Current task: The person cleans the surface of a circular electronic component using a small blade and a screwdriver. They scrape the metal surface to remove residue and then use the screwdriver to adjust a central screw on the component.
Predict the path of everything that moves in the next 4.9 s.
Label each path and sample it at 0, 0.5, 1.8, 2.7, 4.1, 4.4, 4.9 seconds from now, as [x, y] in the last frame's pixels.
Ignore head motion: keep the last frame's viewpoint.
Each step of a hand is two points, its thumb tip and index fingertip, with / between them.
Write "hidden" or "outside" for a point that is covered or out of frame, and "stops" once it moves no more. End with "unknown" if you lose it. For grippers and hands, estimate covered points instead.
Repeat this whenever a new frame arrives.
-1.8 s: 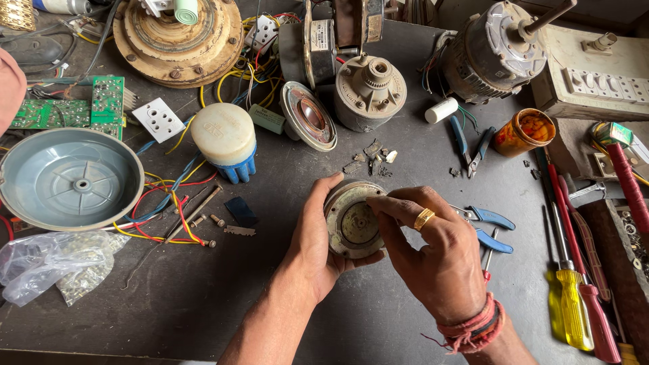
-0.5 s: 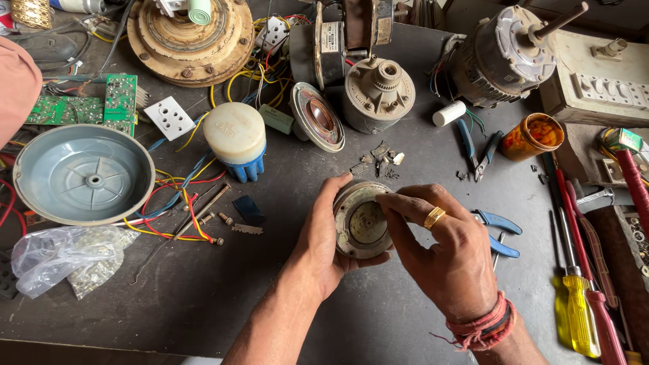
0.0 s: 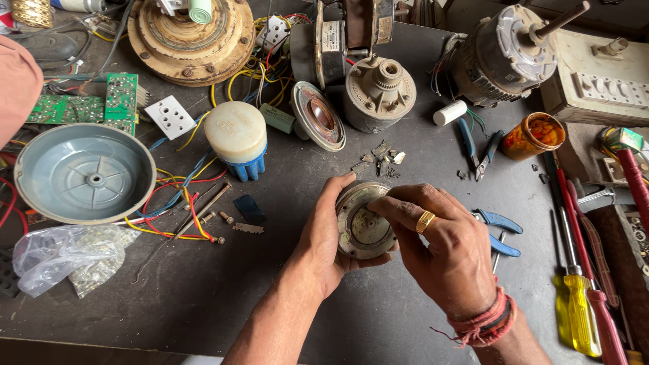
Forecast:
small dark scraper blade: hidden hidden [406, 185] [429, 213] [417, 271] stops
small red-handled screwdriver: [498, 253] [498, 253] [498, 253] [498, 253] [443, 190] [479, 205] [495, 161]
left hand: [345, 176]/[384, 201] [341, 176]/[385, 200] [349, 177]/[394, 206] [357, 179]/[397, 215] stops
right hand: [392, 219]/[376, 200] [390, 217]/[381, 196] [420, 193]/[412, 179] [433, 223]/[428, 210] [467, 206]/[443, 202] [478, 180]/[461, 183] [494, 160]/[467, 165]

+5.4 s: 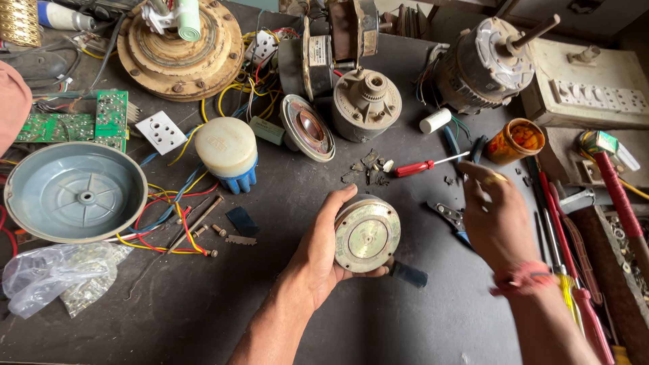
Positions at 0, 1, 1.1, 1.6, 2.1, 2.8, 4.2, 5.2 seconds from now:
small dark scraper blade: [409, 274] [409, 274] [409, 274] [409, 274] [409, 274] hidden [405, 284] [367, 250]
small red-handled screwdriver: [428, 164] [444, 172] [442, 172] [428, 176] [408, 184] [383, 210] [491, 243] [491, 243]
left hand: [347, 187]/[388, 218] [352, 191]/[385, 218] [355, 188]/[389, 224] [354, 191]/[387, 226] [353, 192]/[392, 225] [342, 190]/[382, 217] [332, 188]/[386, 212] [330, 184]/[375, 203]
right hand: [467, 180]/[462, 163] [428, 181]/[437, 165] [426, 183]/[433, 166] [413, 190]/[424, 166] [395, 198]/[403, 168] [376, 243]/[379, 183] [410, 285]/[418, 270] [375, 269]/[366, 247]

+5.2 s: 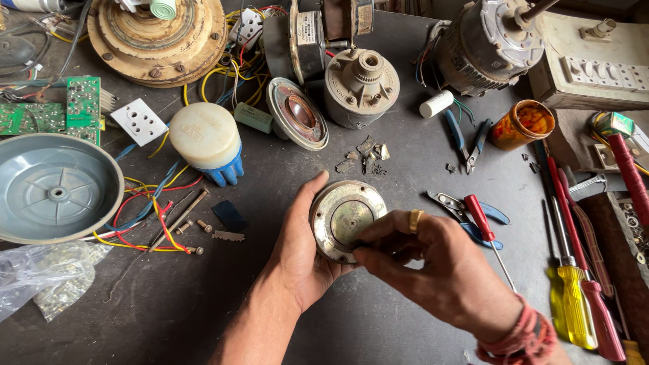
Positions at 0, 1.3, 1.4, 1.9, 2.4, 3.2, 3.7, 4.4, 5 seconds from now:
round metal speaker magnet: [350, 222] [350, 225] [349, 225] [353, 227] [354, 228] [409, 256] [402, 266] [399, 274] [408, 259]
small dark scraper blade: [357, 244] [371, 206] [368, 207] hidden hidden hidden [446, 275] stops
left hand: [316, 175]/[366, 194] [319, 178]/[372, 199] [319, 178]/[372, 199] [325, 178]/[379, 206] [319, 182]/[366, 203] [388, 227]/[386, 195] [405, 244]/[384, 178] [394, 248]/[393, 196] [121, 172]/[35, 122]
right hand: [366, 265]/[356, 241] [378, 221]/[376, 202] [376, 223]/[373, 201] [392, 242]/[380, 232] [368, 260]/[381, 173] [452, 213]/[382, 211] [415, 240]/[375, 229] [398, 257]/[391, 235] [438, 208]/[386, 214]

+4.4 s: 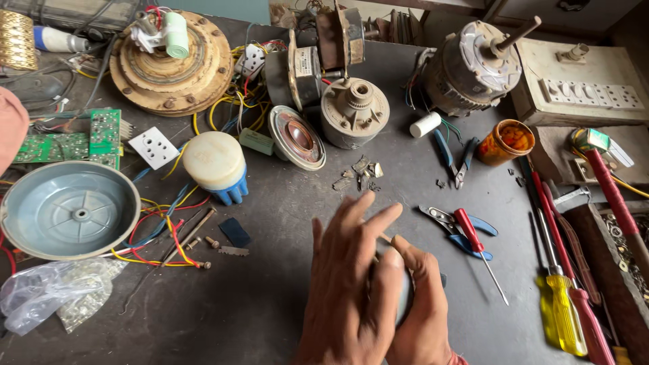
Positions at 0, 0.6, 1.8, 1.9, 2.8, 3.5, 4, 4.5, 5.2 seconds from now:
round metal speaker magnet: [398, 284] [406, 270] [459, 236] [453, 238] [362, 273] [413, 230] [369, 277] [371, 278] [372, 281]
grey bowl-shaped housing: [70, 210] [70, 210] [378, 285] [378, 281] [363, 302] [372, 280] stops
left hand: [388, 258]/[388, 211] [151, 190]/[86, 150] [354, 255]/[338, 253] [362, 247]/[339, 250] [334, 220]/[342, 238] [352, 334]/[323, 215] [343, 332]/[333, 213] [348, 334]/[341, 220] [368, 347]/[343, 209]
right hand: [399, 269]/[393, 248] [433, 222]/[385, 228] [493, 200]/[454, 200] [487, 203]/[447, 196] [332, 318]/[379, 197] [385, 269]/[423, 194] [351, 333]/[369, 232] [359, 332]/[368, 232] [414, 241]/[414, 249]

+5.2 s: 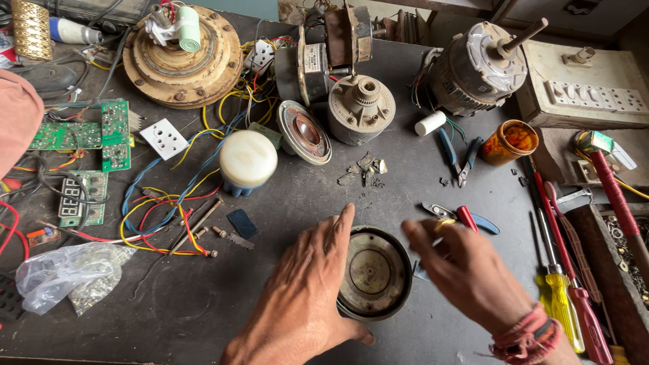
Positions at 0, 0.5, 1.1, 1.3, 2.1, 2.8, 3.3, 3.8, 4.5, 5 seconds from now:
round metal speaker magnet: [371, 274] [374, 271] [373, 268] [371, 270] [376, 273] [382, 243] [399, 232] [405, 228] [404, 228] hidden
grey bowl-shaped housing: [370, 274] [373, 272] [372, 270] [371, 271] [374, 271] [383, 245] [397, 233] [402, 231] [399, 230] [365, 206]
blue and white CFL bulb: [247, 162] [247, 162] [301, 203] [254, 141] [255, 119] stops
left hand: [366, 338]/[344, 202] [368, 312]/[356, 215] [297, 220]/[314, 170] [282, 160]/[218, 113] [389, 334]/[373, 213] [407, 288]/[348, 174] [407, 293]/[400, 219] [426, 262]/[391, 219] [417, 265]/[386, 220] [402, 250]/[356, 201]
right hand: [414, 236]/[414, 243] [376, 249]/[394, 248] [356, 260]/[384, 249] [358, 260]/[380, 252] [382, 248]/[384, 239] [441, 189]/[388, 208] [448, 202]/[400, 203] [462, 203]/[406, 198] [458, 201]/[401, 201] [409, 229]/[415, 188]

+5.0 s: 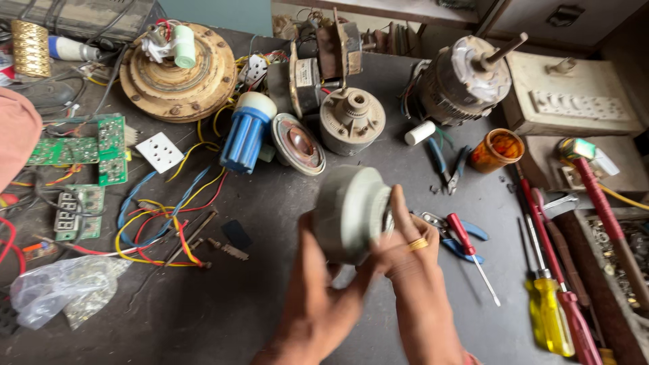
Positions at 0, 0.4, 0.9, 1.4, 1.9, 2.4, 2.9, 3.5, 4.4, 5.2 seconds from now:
grey bowl-shaped housing: [352, 215] [335, 216] [338, 216] [336, 218] [330, 218] [328, 235] [340, 229] [332, 229] [354, 245] [349, 242]
metal screw: hidden hidden hidden hidden hidden hidden hidden hidden [380, 243] [364, 243]
left hand: [385, 257]/[343, 210] [316, 235]/[327, 206] [330, 241]/[334, 216] [331, 246]/[336, 210] [340, 235]/[338, 209] [344, 228]/[332, 217] [329, 234]/[338, 222] [335, 230]/[327, 220] [349, 237]/[343, 231] [352, 240]/[336, 232]
right hand: [394, 237]/[401, 197] [326, 283]/[394, 185] [336, 283]/[385, 185] [334, 283]/[384, 189] [328, 286]/[377, 191] [366, 238]/[381, 192] [194, 218]/[166, 211] [181, 217]/[177, 214] [399, 256]/[385, 246] [383, 256]/[374, 239]

